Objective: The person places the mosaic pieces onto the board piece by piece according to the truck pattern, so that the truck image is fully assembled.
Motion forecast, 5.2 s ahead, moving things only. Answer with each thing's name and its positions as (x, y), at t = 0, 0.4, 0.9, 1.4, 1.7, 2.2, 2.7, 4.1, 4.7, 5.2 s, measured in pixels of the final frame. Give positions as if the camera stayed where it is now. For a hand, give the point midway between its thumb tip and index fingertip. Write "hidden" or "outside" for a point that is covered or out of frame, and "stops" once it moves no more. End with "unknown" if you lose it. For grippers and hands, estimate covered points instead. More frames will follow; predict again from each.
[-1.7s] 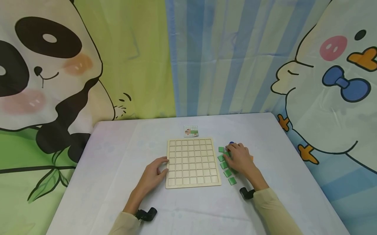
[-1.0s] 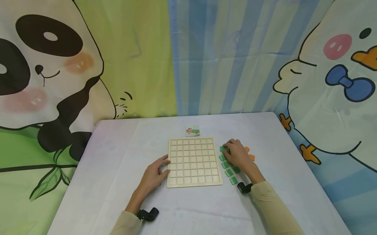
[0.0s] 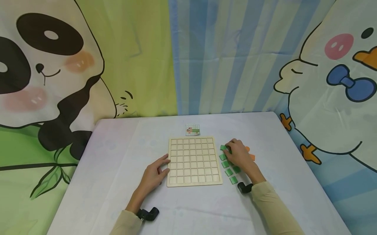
green square mosaic tile: (223, 148) (222, 148) (219, 151) (215, 155) (214, 156) stops
right hand: (223, 150) (223, 150) (219, 154) (215, 156) (214, 157) (213, 158) (213, 159) (221, 158) stops

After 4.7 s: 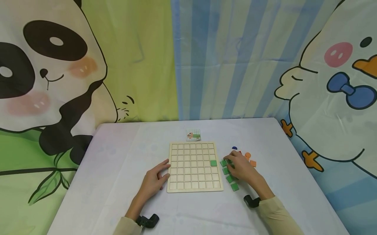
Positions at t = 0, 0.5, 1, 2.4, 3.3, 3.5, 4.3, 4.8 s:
green square mosaic tile: (224, 163) (224, 163) (223, 163) (218, 167) (215, 169) stops
right hand: (225, 163) (224, 164) (224, 164) (219, 169) (215, 171) (215, 171) (217, 169) (225, 165)

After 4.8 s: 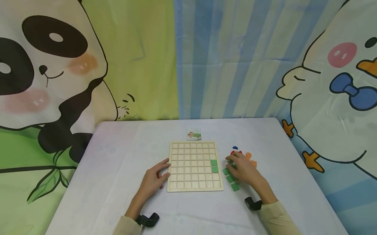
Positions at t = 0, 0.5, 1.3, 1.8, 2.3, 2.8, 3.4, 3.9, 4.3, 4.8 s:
green square mosaic tile: (231, 161) (231, 161) (231, 160) (232, 160) (231, 160) (227, 160) (221, 162) (215, 163) (212, 162) (209, 162)
right hand: (225, 165) (230, 162) (231, 162) (232, 162) (232, 162) (228, 163) (222, 165) (216, 165) (213, 165) (209, 165)

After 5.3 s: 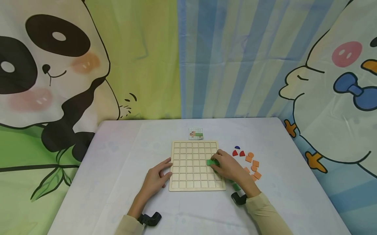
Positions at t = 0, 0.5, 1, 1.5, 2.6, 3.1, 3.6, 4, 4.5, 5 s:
green square mosaic tile: (228, 171) (228, 171) (228, 171) (228, 171) (228, 171) (228, 171) (228, 170) (227, 168) (219, 168) (213, 168)
right hand: (209, 165) (210, 165) (224, 164) (229, 169) (229, 174) (229, 173) (229, 173) (228, 171) (221, 170) (213, 171)

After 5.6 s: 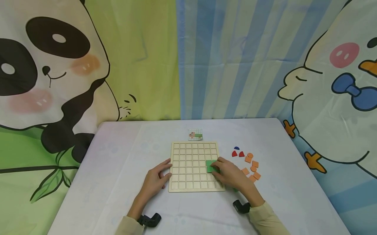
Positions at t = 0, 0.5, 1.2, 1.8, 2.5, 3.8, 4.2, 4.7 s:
green square mosaic tile: (236, 190) (236, 190) (236, 190) (236, 190) (237, 187) (230, 176) (222, 173) (212, 169)
right hand: (210, 172) (209, 172) (225, 172) (236, 181) (237, 190) (231, 179) (222, 176) (213, 172)

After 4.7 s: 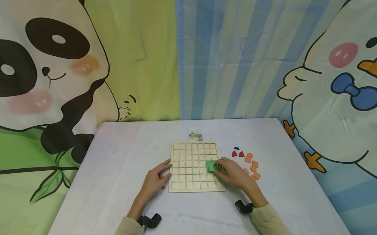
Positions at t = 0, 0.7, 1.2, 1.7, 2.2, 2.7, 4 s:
green square mosaic tile: (212, 169) (205, 164) stops
right hand: (213, 172) (205, 167) (203, 166) (202, 166) (203, 166) (216, 167) (232, 182)

